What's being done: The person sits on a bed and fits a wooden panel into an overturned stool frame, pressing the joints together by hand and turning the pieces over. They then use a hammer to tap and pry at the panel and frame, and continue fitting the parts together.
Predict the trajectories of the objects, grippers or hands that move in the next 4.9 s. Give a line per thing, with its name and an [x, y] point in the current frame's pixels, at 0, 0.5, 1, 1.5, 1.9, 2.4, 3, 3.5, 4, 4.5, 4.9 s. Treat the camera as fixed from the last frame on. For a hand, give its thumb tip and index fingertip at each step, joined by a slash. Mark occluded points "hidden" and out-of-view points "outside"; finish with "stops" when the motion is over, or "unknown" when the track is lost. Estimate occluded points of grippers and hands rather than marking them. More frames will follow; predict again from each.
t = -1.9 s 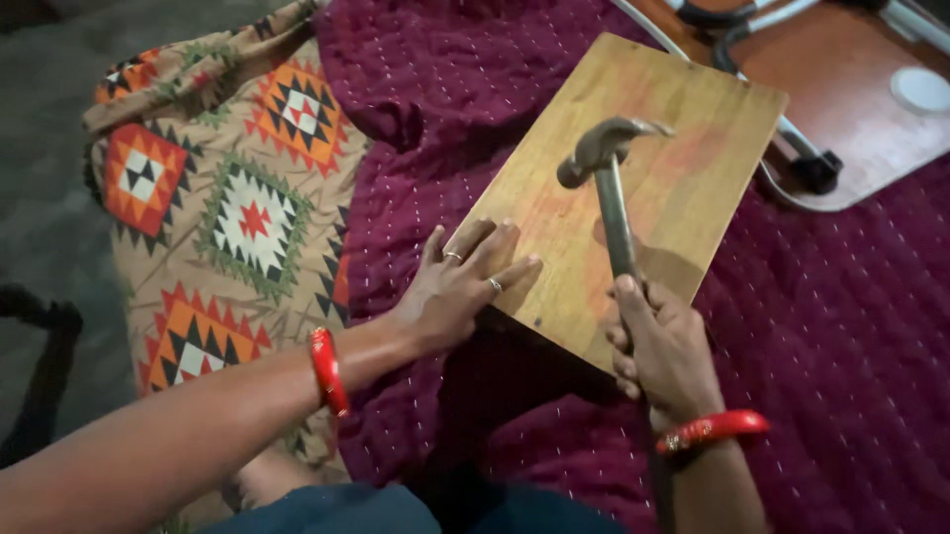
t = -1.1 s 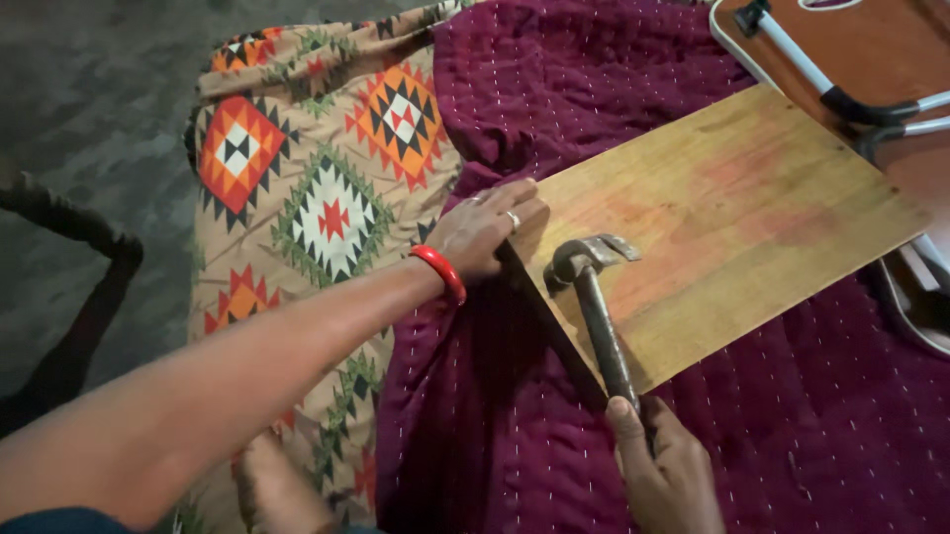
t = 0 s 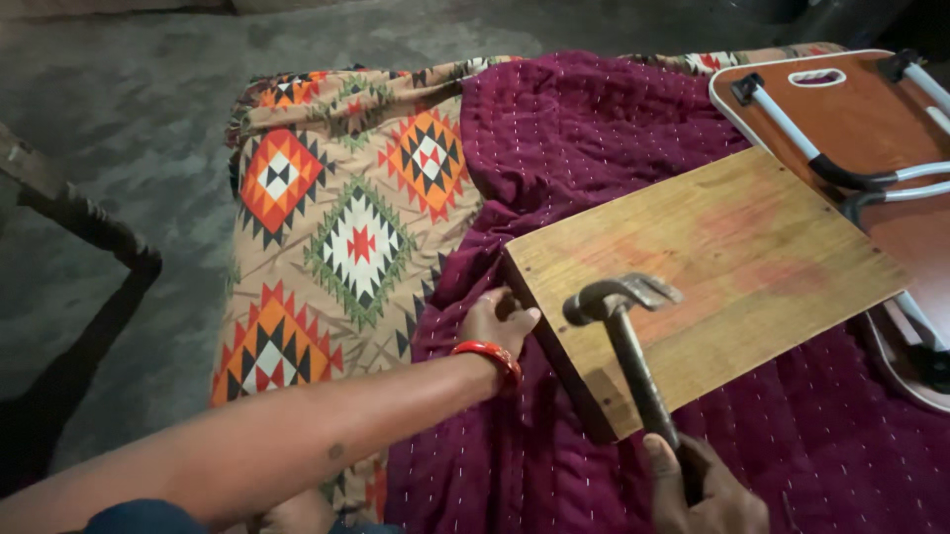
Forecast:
claw hammer with long metal handle: [653, 415] [646, 420] [646, 419] [652, 424] [647, 437] [652, 430] [636, 418] [635, 417] [625, 419] [624, 417] [631, 406]
left hand: [536, 312]/[520, 291] [530, 309]/[514, 277] [519, 306]/[544, 270] [517, 305]/[548, 279] [515, 302]/[537, 273] [513, 291]/[533, 266] [522, 271]/[533, 266] [527, 259]/[533, 269] [530, 258]/[535, 269] [524, 269]/[531, 265] [526, 259]/[528, 268]
right hand: [648, 442]/[667, 439] [642, 437]/[658, 442] [643, 436]/[661, 437] [645, 425]/[663, 452] [632, 431]/[647, 449] [642, 423]/[650, 433] [630, 418]/[638, 429] [632, 425]/[640, 435] [615, 433]/[621, 440] [620, 428]/[622, 434] [633, 429]/[636, 439]

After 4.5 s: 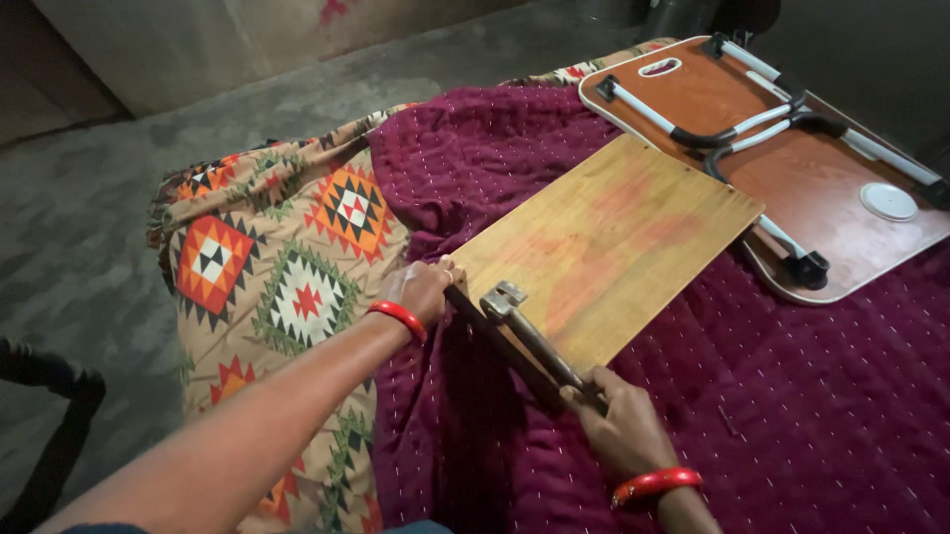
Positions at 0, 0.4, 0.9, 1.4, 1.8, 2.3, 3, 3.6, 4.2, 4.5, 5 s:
left hand: [451, 279]/[457, 274] [450, 269]/[456, 277] [446, 264]/[453, 276] [433, 284]/[454, 271] [429, 281]/[456, 269] [427, 283]/[457, 266] [427, 280]/[456, 264] [438, 281]/[456, 271] [429, 280]/[455, 261] stops

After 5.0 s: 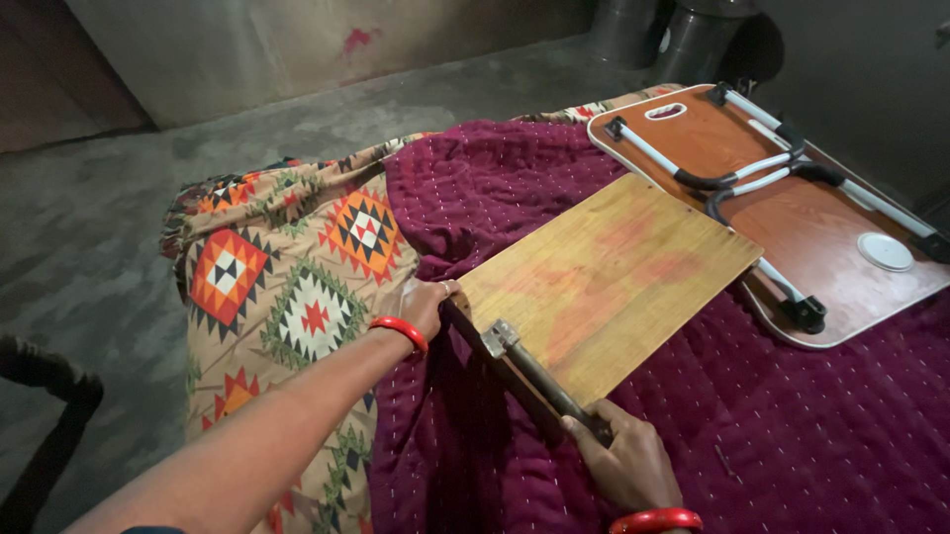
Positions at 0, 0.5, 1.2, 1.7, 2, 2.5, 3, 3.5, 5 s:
claw hammer with long metal handle: [568, 408] [594, 383] [593, 390] [596, 388] [593, 394] [595, 394] [590, 393] [588, 395] [557, 403]
left hand: [434, 299]/[462, 282] [501, 347]/[464, 322] [506, 339]/[465, 322] [511, 348]/[467, 326] [512, 358]/[478, 336] [510, 355]/[474, 335] [511, 357]/[470, 329] [495, 345]/[468, 332] [456, 323]/[464, 305]
right hand: [572, 420]/[581, 426] [596, 399]/[600, 425] [593, 396]/[593, 414] [598, 397]/[601, 420] [600, 402]/[593, 404] [597, 403]/[591, 405] [592, 404]/[589, 405] [591, 405]/[597, 404] [557, 417]/[567, 435]

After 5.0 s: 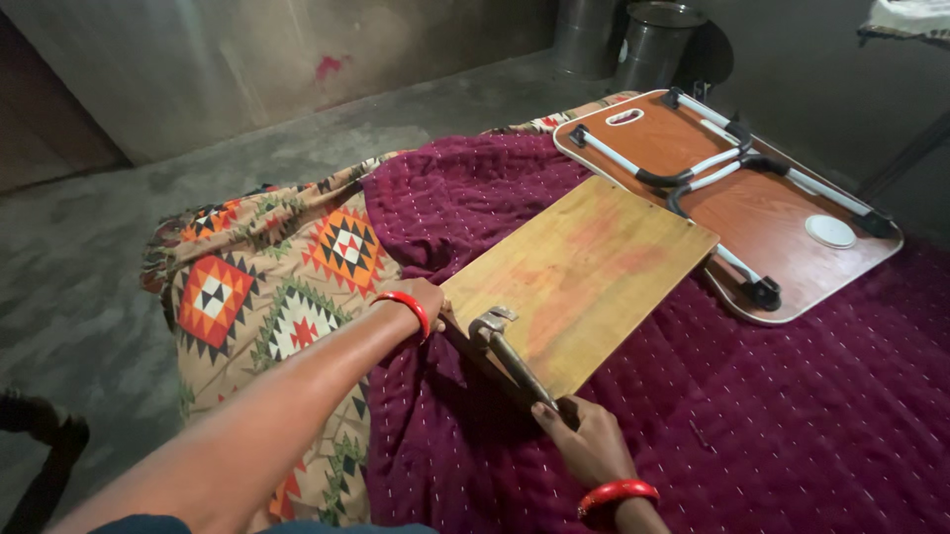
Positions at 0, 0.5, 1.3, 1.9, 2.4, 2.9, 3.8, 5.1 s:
claw hammer with long metal handle: [539, 395] [536, 388] [557, 381] [553, 382] [552, 382] [554, 379] [560, 380] [593, 412]
left hand: [438, 329]/[445, 311] [434, 333]/[448, 314] [424, 329]/[443, 312] [431, 329]/[446, 313] [429, 328]/[448, 314] [426, 328]/[447, 316] [436, 324]/[447, 315] [511, 353]/[508, 331]
right hand: [539, 407]/[551, 425] [540, 396]/[540, 425] [564, 386]/[563, 427] [559, 385]/[566, 413] [559, 391]/[565, 417] [559, 386]/[561, 387] [560, 386]/[572, 389] [591, 422]/[611, 422]

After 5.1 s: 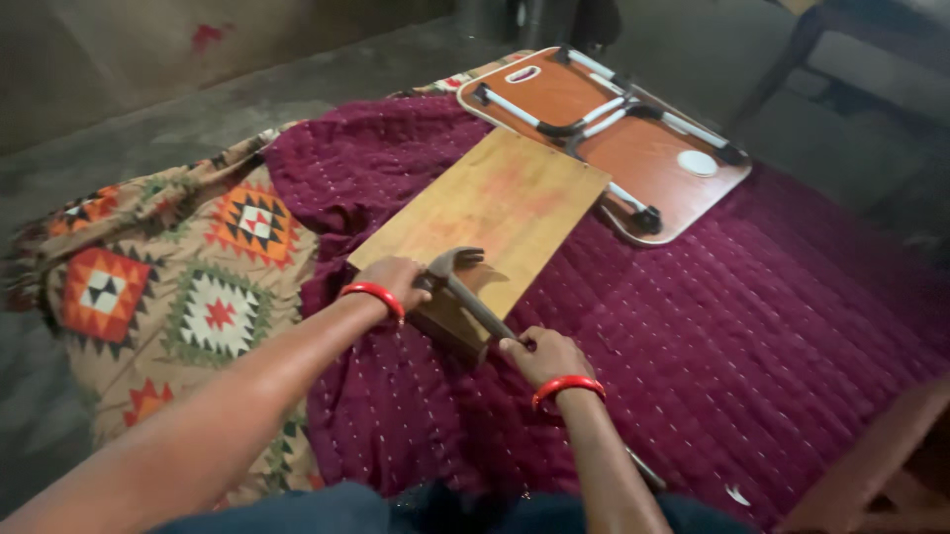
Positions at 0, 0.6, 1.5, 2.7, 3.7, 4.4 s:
claw hammer with long metal handle: [503, 334] [507, 341] [316, 246] [267, 297] [295, 239] [295, 239]
left hand: [427, 298]/[423, 279] [400, 316]/[401, 302] [341, 216]/[348, 211] [313, 223]/[310, 196] [452, 224]/[450, 216] [437, 202]/[427, 215]
right hand: [503, 343]/[521, 342] [503, 342]/[514, 344] [334, 275]/[337, 263] [325, 250]/[330, 211] [519, 237]/[554, 218] [546, 250]/[567, 244]

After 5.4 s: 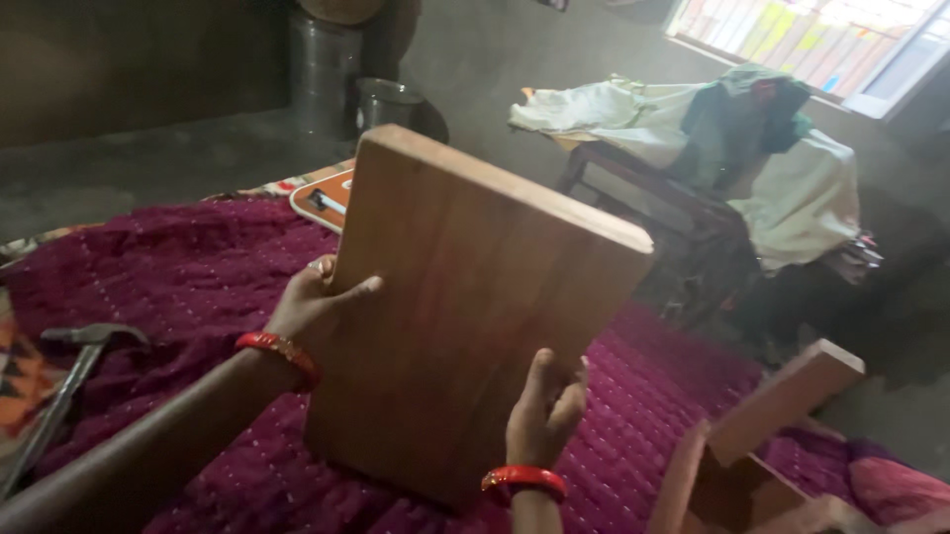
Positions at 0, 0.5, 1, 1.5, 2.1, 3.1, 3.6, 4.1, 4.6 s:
low wooden plank stool: [463, 319] [451, 340] [442, 339] [452, 347] [446, 350] [446, 373] [419, 368] [428, 360] [426, 358]
left hand: [372, 275]/[371, 270] [387, 270]/[390, 255] [382, 268]/[380, 255] [384, 262]/[381, 236] [433, 232]/[475, 187] [436, 236]/[492, 208] [416, 226]/[469, 205] [417, 222]/[471, 197] [435, 211]/[459, 200]
right hand: [549, 354]/[546, 355] [537, 359]/[539, 353] [559, 195]/[664, 128] [512, 241]/[538, 231] [538, 239]/[544, 221] [527, 251]/[536, 234] [523, 252]/[532, 234] stops

